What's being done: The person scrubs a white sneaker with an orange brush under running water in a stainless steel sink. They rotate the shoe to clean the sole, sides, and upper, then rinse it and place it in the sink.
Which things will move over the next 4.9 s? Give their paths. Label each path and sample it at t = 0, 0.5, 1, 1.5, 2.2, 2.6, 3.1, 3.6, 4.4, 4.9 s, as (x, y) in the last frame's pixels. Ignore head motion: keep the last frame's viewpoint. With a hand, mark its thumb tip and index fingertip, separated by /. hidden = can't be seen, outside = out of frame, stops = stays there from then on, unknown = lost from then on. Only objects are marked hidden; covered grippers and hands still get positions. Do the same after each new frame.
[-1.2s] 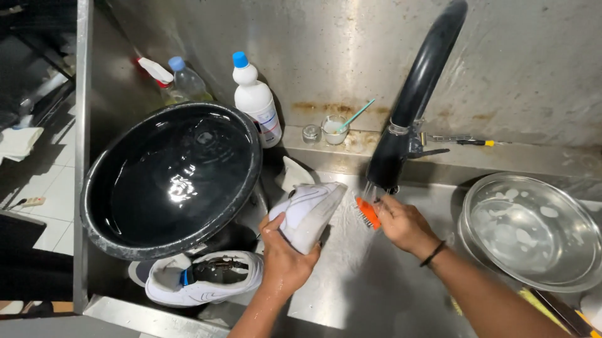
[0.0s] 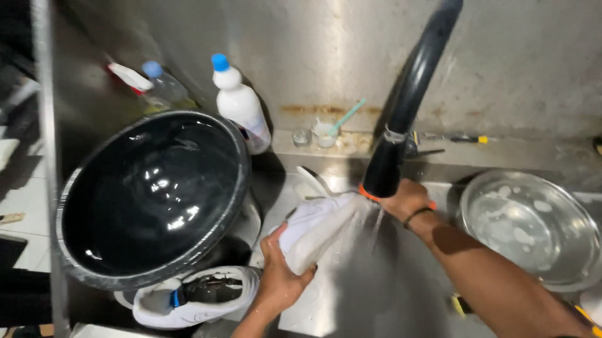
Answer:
white sneaker: (318, 228) (336, 225) (314, 261) (367, 283) (375, 292) (378, 295) (371, 288) (368, 288) (345, 286) (343, 245)
orange scrub brush: (381, 197) (401, 249) (404, 254) (381, 255) (346, 224) (339, 219) (372, 273) (351, 219) (382, 268) (366, 256)
left hand: (313, 262)/(282, 222) (369, 241)/(324, 198) (327, 204)/(318, 206) (324, 229)/(331, 233) (328, 233)/(331, 232) (333, 238)/(332, 232) (332, 233)/(333, 231) (333, 230)/(333, 231) (340, 231)/(329, 216) (330, 199)/(322, 189)
right hand: (364, 187)/(375, 196) (404, 257)/(405, 238) (405, 261)/(404, 242) (394, 267)/(379, 239) (351, 236)/(352, 239) (349, 235)/(350, 233) (381, 283)/(371, 272) (365, 241)/(361, 234) (394, 271)/(384, 258) (381, 262)/(366, 252)

